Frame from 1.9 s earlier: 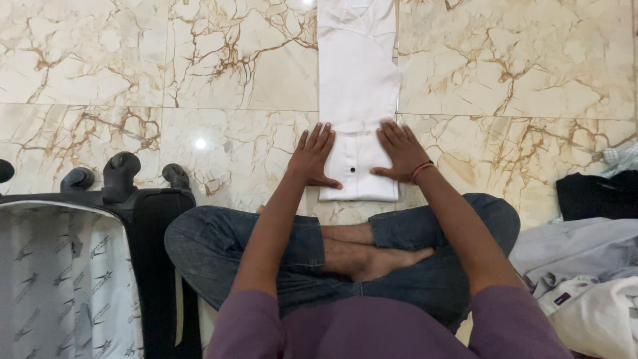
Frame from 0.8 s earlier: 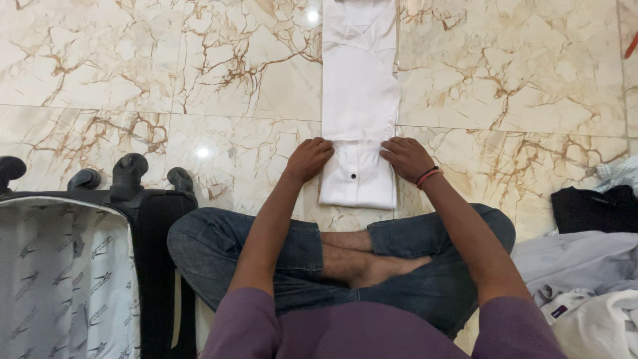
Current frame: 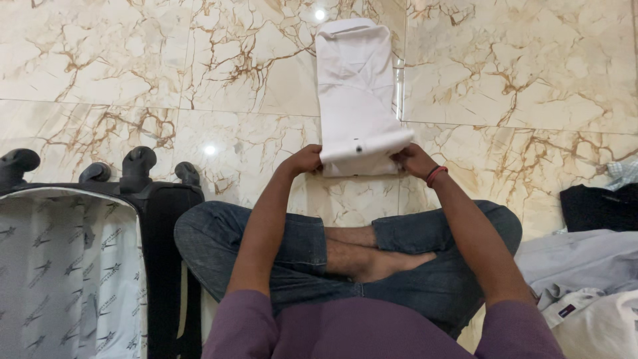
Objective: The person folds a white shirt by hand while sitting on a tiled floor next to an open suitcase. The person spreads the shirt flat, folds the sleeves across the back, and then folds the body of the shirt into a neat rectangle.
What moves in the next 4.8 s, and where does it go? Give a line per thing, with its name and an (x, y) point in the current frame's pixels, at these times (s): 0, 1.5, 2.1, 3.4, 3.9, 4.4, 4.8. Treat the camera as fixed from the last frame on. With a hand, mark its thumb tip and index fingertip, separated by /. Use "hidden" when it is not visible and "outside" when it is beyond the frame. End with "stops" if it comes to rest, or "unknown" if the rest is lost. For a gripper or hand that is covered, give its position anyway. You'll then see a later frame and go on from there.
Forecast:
left hand: (326, 156)/(328, 161) (333, 161)/(327, 156) (333, 166)/(323, 166) (355, 155)/(346, 127) (356, 156)/(341, 122) (321, 140)/(333, 125) (321, 134)/(329, 123)
right hand: (394, 157)/(389, 153) (390, 164)/(389, 157) (390, 165)/(396, 164) (368, 149)/(376, 126) (355, 151)/(369, 121) (404, 137)/(385, 122) (397, 130)/(380, 119)

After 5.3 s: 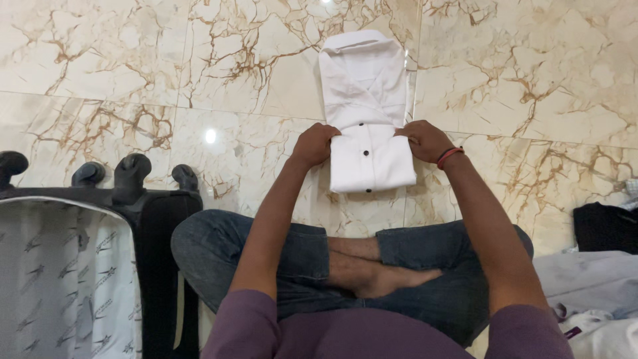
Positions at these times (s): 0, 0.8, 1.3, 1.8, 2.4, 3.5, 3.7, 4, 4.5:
white shirt with black buttons: (367, 113) (364, 127) (367, 129) (366, 129) (365, 148) (371, 144) stops
left hand: (332, 144)/(338, 140) (336, 154)/(326, 154) (337, 153)/(327, 150) (338, 155)/(328, 155) (332, 142)/(323, 147) (369, 163)/(358, 151) (363, 158)/(356, 154) (366, 154)/(359, 157) (370, 153)/(365, 155)
right hand: (407, 142)/(396, 136) (399, 155)/(403, 155) (394, 149)/(395, 141) (403, 144)/(405, 141) (399, 142)/(405, 138) (376, 157)/(377, 144) (374, 160)/(374, 148) (370, 155)/(374, 149) (374, 146)/(371, 144)

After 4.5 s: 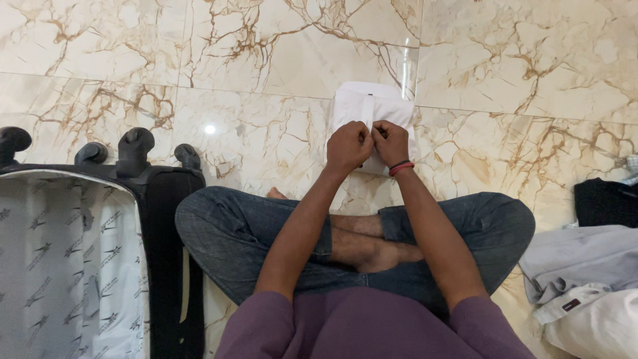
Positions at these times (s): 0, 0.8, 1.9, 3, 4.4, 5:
left hand: (370, 136)/(365, 138) (372, 139)/(368, 140) (365, 142)/(365, 118) (365, 146)/(348, 113) (369, 146)/(362, 120) (385, 173)/(370, 138)
right hand: (373, 130)/(371, 128) (376, 134)/(374, 121) (371, 126)/(373, 109) (373, 145)/(392, 117) (360, 137)/(370, 109) (364, 114)/(371, 94)

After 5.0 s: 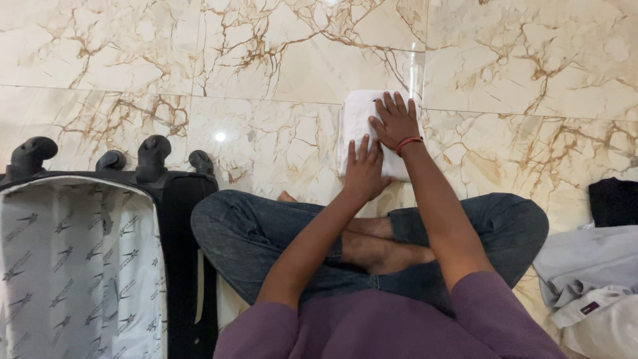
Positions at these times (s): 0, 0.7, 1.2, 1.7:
white shirt with black buttons: (379, 136) (387, 142) (389, 149) (388, 148)
left hand: (393, 180)/(378, 145) (397, 198)/(389, 161) (391, 212)/(385, 178) (368, 178)/(341, 157)
right hand: (372, 121)/(379, 101) (381, 169)/(388, 149) (388, 185)/(388, 167) (389, 195)/(381, 167)

